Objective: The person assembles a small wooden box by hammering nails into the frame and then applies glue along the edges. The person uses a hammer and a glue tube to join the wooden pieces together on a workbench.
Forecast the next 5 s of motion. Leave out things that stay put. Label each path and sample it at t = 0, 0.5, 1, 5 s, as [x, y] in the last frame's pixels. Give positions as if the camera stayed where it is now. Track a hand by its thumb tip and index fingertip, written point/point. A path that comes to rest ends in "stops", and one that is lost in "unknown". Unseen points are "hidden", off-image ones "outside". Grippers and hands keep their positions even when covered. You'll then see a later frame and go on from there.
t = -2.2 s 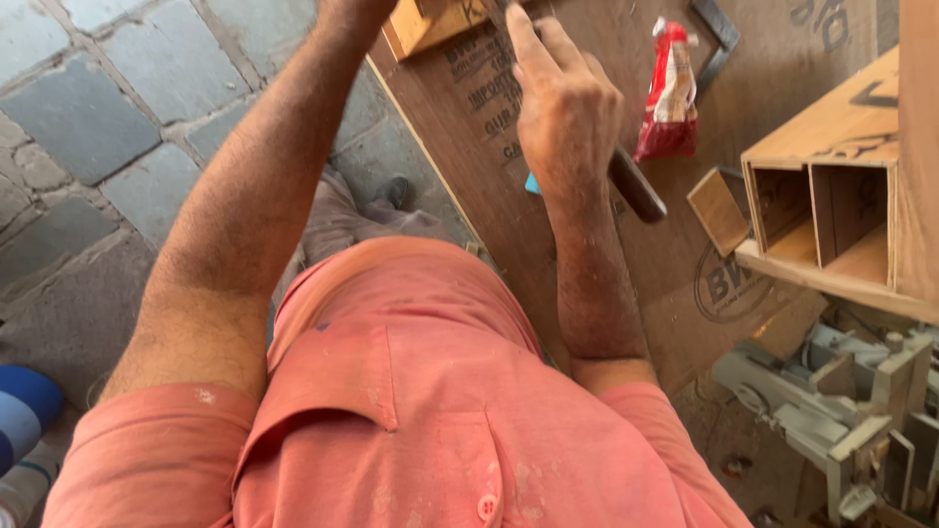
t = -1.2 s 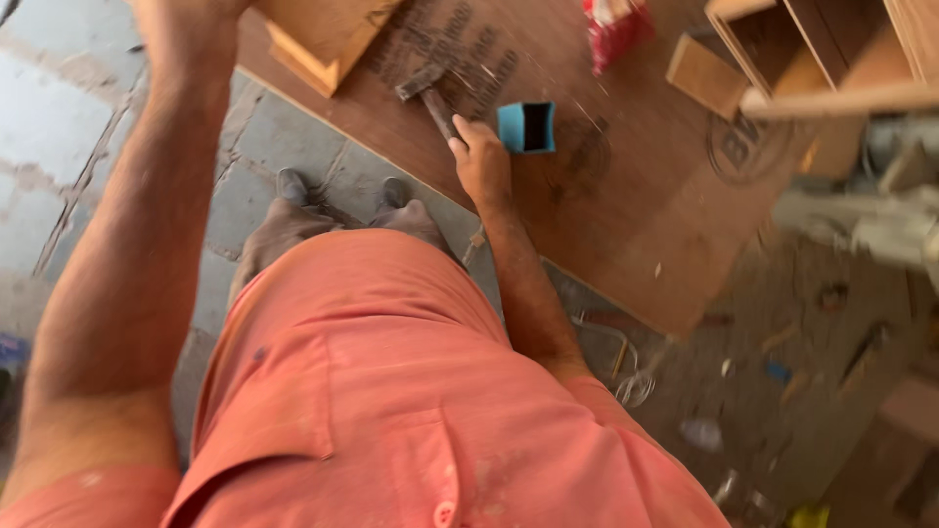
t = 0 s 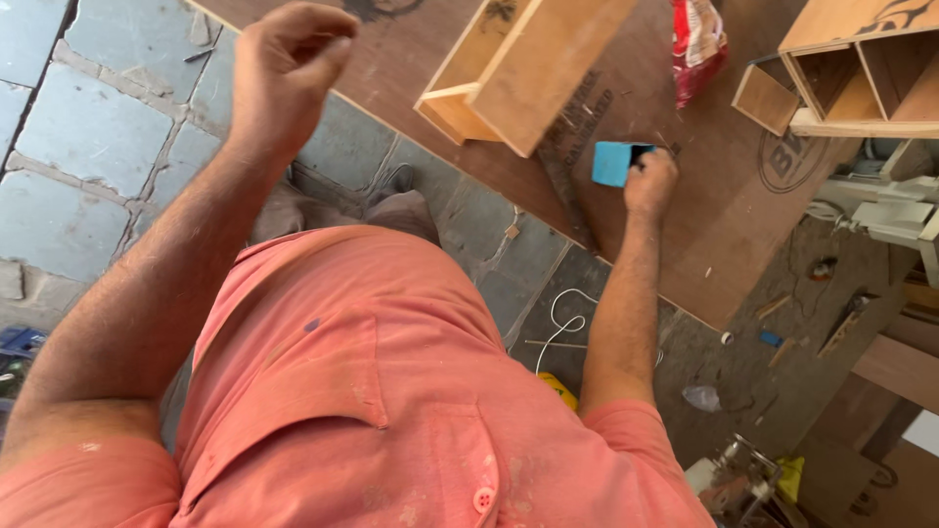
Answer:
hammer with dark wooden handle: [562, 183] [562, 183] [562, 183] [542, 304]
left hand: [343, 49]/[352, 29] [500, 164]/[525, 149] [582, 136]/[585, 140] unknown
right hand: [638, 164]/[643, 164] [554, 206]/[547, 204] [607, 230]/[620, 226] [502, 289]/[541, 287]

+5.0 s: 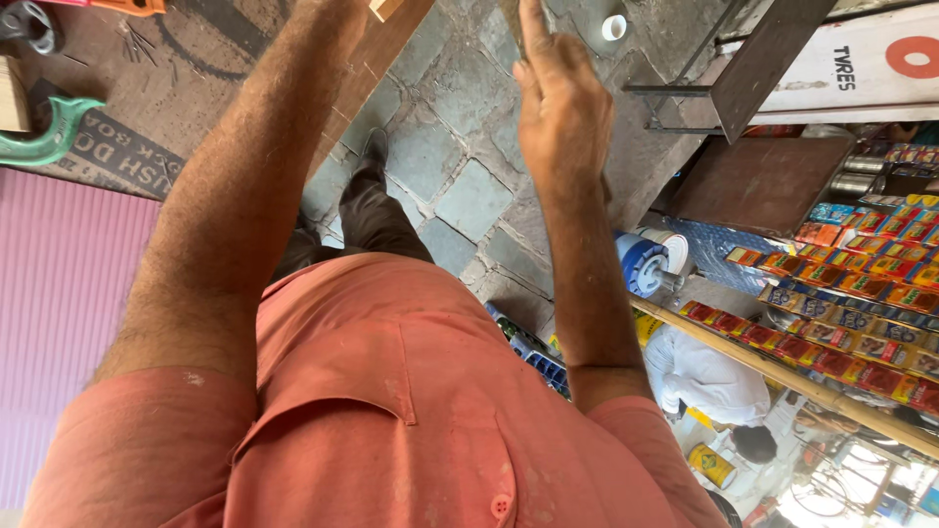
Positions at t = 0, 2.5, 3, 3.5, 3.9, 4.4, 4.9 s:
hammer with dark wooden handle: [522, 32] [509, 23] [547, 20] [607, 32] [596, 34] outside outside
long narrow plywood box: hidden hidden hidden hidden outside [278, 21] [319, 47]
right hand: [515, 64]/outside [502, 63]/[529, 3] [535, 57]/outside [587, 86]/[631, 36] [579, 85]/[615, 42] outside outside

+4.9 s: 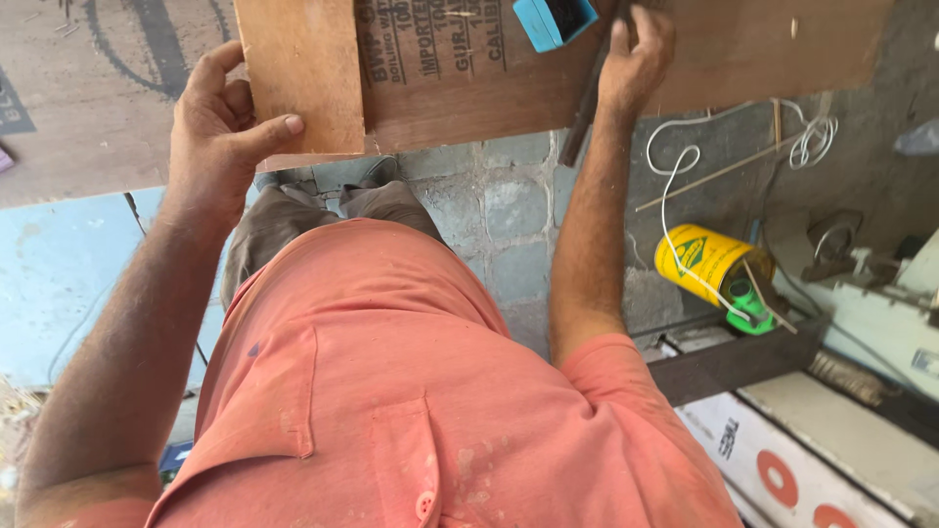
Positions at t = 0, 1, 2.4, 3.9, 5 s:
hammer with dark wooden handle: [599, 76] [593, 124] [593, 124] [568, 174] [544, 147]
long narrow plywood box: [301, 59] [330, 62] [330, 62] [436, 70] [430, 64]
left hand: [297, 120]/[258, 42] [213, 105]/[190, 69] [466, 107]/[467, 44] [420, 68]/[423, 78] [408, 35]/[391, 4]
right hand: [620, 26]/[637, 12] [577, 16]/[572, 7] [469, 101]/[472, 93] [556, 196]/[601, 162] [523, 177]/[555, 141]

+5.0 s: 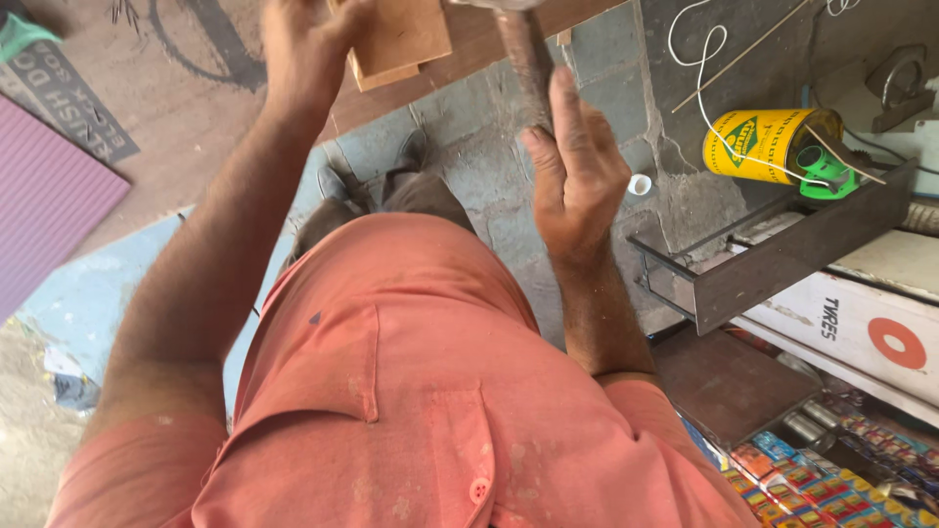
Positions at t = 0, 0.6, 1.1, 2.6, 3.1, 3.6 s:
hammer with dark wooden handle: [537, 91] [487, 96] [533, 99] [501, 92] [643, 34] [655, 20]
long narrow plywood box: [396, 29] [398, 22] [410, 22] [413, 10] outside outside
left hand: [365, 2]/outside [380, 1]/outside outside outside outside outside
right hand: [519, 130]/[544, 81] [495, 130]/[513, 80] [508, 132]/[526, 93] [503, 122]/[520, 72] [636, 58]/[658, 23] [658, 16]/outside

